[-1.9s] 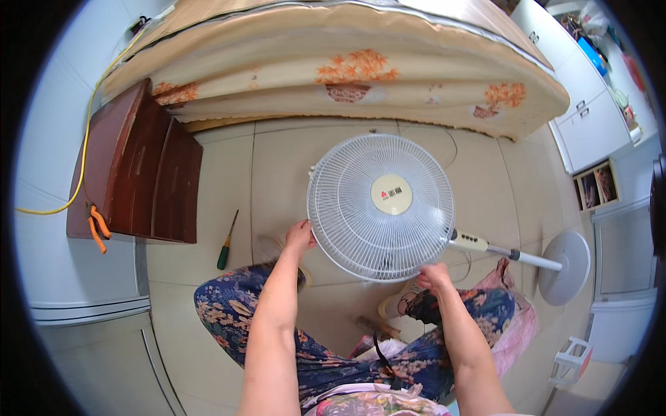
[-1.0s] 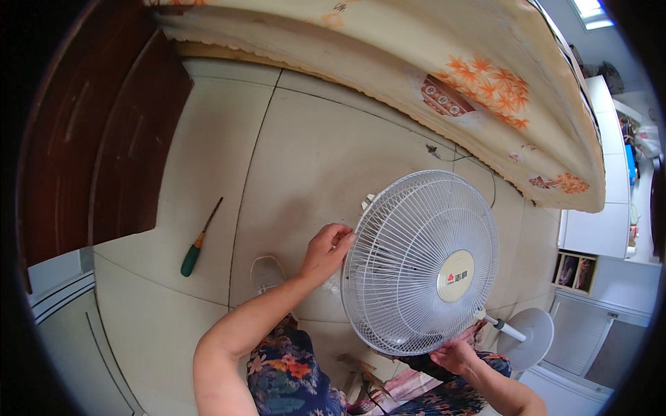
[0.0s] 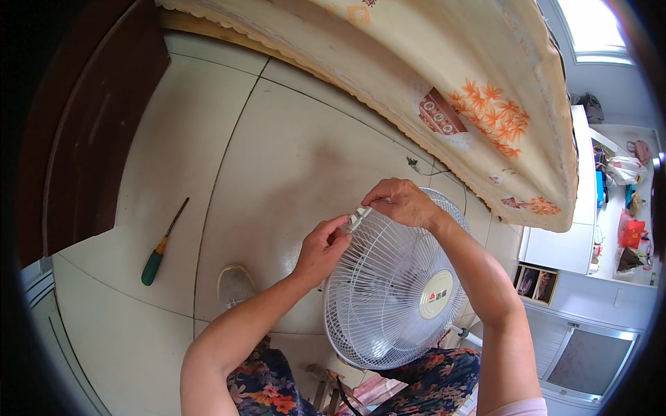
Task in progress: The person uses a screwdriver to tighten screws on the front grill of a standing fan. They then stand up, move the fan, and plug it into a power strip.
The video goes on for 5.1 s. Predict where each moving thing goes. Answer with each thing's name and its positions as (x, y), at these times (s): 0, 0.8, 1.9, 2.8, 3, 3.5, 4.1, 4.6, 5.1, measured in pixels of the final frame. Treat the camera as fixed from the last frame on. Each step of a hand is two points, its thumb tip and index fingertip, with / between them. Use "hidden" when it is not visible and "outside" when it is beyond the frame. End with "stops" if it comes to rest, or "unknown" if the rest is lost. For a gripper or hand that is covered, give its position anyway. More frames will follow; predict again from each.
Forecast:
white standing fan: (399, 281) (390, 286) (390, 287) (393, 284) (389, 285) (384, 289) stops
green and yellow screwdriver: (162, 244) (162, 244) (162, 244) (162, 244) (162, 244) (162, 244) (160, 247) (239, 266) (283, 278)
left hand: (348, 238)/(348, 220) (354, 231)/(350, 217) (355, 228)/(356, 210) (354, 230)/(355, 208) (355, 228)/(355, 208) (358, 226)/(341, 216) (186, 241)/(176, 227) (235, 287)/(235, 264) (284, 299)/(284, 274)
right hand: (378, 205)/(368, 202) (371, 210)/(364, 207) (371, 209)/(365, 205) (374, 210)/(366, 205) (369, 213)/(366, 205) (364, 212)/(361, 202) (365, 215)/(354, 212) stops

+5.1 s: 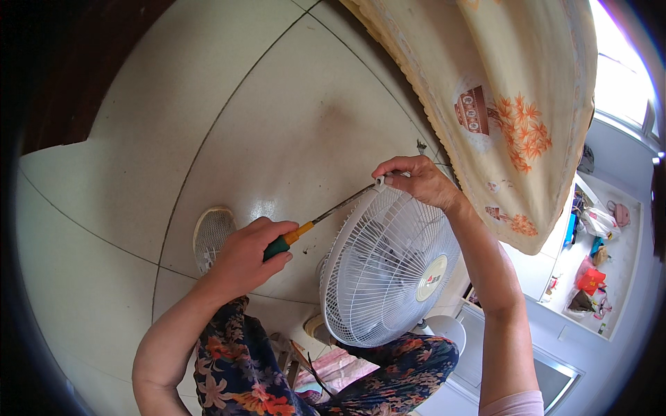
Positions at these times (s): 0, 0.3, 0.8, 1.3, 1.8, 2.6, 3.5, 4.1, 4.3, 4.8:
green and yellow screwdriver: (299, 232) (307, 226) (311, 228) (314, 232) (315, 232) (310, 226) (316, 234) stops
left hand: (287, 257)/(293, 228) (295, 248)/(302, 221) (299, 248)/(306, 225) (298, 246)/(307, 234) (304, 254)/(301, 242) (290, 251)/(290, 221) (301, 260)/(293, 241) (309, 264)/(302, 240) (309, 258)/(305, 249) (315, 253)/(308, 246)

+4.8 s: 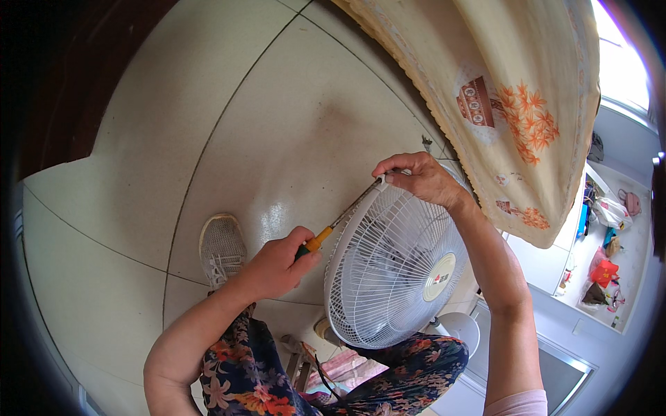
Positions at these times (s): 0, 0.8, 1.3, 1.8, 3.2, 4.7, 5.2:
green and yellow screwdriver: (319, 238) (311, 177) (357, 168) (353, 168) (306, 233) (307, 234) (309, 239)
left hand: (317, 257)/(310, 249) (331, 193)/(326, 193) (373, 180)/(367, 183) (359, 182)/(354, 178) (291, 258)/(296, 236) (295, 259)/(291, 238) (305, 265)/(300, 253)
right hand: (390, 180)/(377, 175) (389, 178)/(377, 175) (388, 179)/(377, 174) (385, 179)/(374, 174) (383, 180)/(371, 175) (382, 185)/(375, 160) (381, 185)/(374, 160)

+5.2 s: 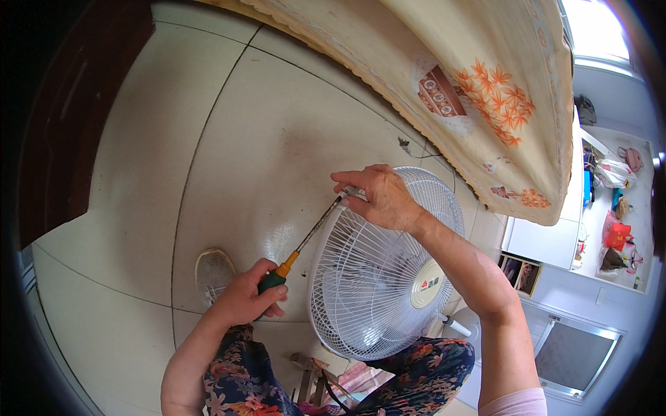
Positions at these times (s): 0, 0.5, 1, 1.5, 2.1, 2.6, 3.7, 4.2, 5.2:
white standing fan: (386, 265) (387, 266) (387, 266) (388, 266) (388, 265) (389, 264) (399, 257) stops
green and yellow screwdriver: (287, 264) (284, 259) (289, 260) (289, 263) (287, 260) (281, 257) (278, 259) (281, 264) (275, 246)
left hand: (285, 289)/(282, 278) (281, 282)/(274, 260) (286, 277)/(281, 278) (298, 280)/(289, 280) (297, 265)/(287, 271) (293, 254)/(285, 258) (293, 252)/(285, 253) (297, 249)/(302, 255) (296, 237)/(289, 240)

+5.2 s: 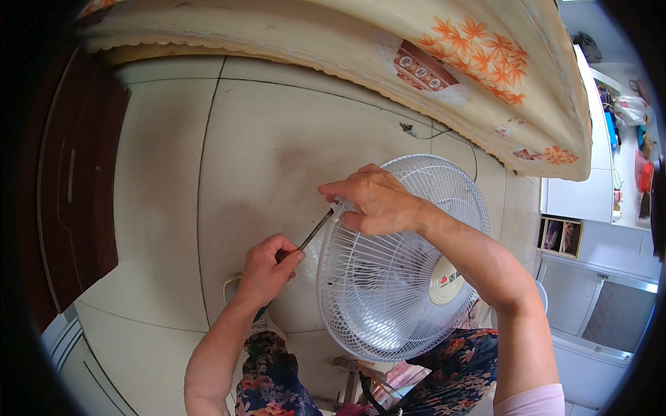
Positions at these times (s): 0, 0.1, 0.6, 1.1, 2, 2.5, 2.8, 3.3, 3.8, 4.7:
green and yellow screwdriver: (282, 266) (281, 267) (287, 274) (286, 273) (282, 264) (292, 264) (291, 261) (293, 260) (291, 254) (284, 264)
left hand: (301, 254)/(295, 257) (300, 252)/(294, 257) (307, 253)/(302, 258) (310, 245)/(312, 249) (315, 237)/(312, 239) (322, 232)/(323, 233) (324, 232)/(319, 231) (325, 227)/(324, 229) (324, 225)/(321, 223) (305, 221)/(306, 217)
right hand: (354, 219)/(329, 193) (354, 218)/(330, 193) (353, 217)/(328, 193) (354, 218)/(331, 194) (355, 218)/(330, 192) (355, 218)/(331, 193) (355, 218)/(331, 192) (356, 218)/(330, 192) (355, 216)/(329, 191) (335, 209)/(331, 210)

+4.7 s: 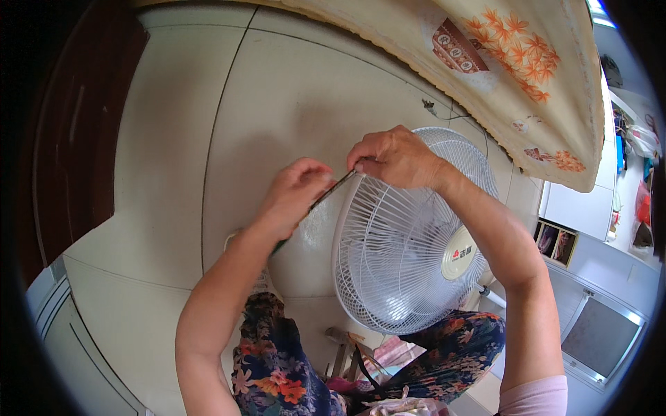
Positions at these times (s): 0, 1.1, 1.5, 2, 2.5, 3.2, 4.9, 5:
green and yellow screwdriver: (300, 219) (320, 238) (318, 242) (315, 240) (314, 238) (312, 238) stops
left hand: (328, 177)/(329, 174) (317, 270)/(311, 251) (307, 268)/(311, 261) (314, 267)/(315, 261) (312, 263)/(300, 247) (307, 256)/(307, 253) (273, 267)/(288, 263) (277, 268)/(286, 259)
right hand: (361, 168)/(356, 169) (369, 171)/(356, 164) (372, 170)/(354, 153) (371, 171)/(354, 147) (380, 167)/(357, 149) (381, 169)/(357, 151) (367, 165)/(360, 169) (367, 166)/(360, 169)

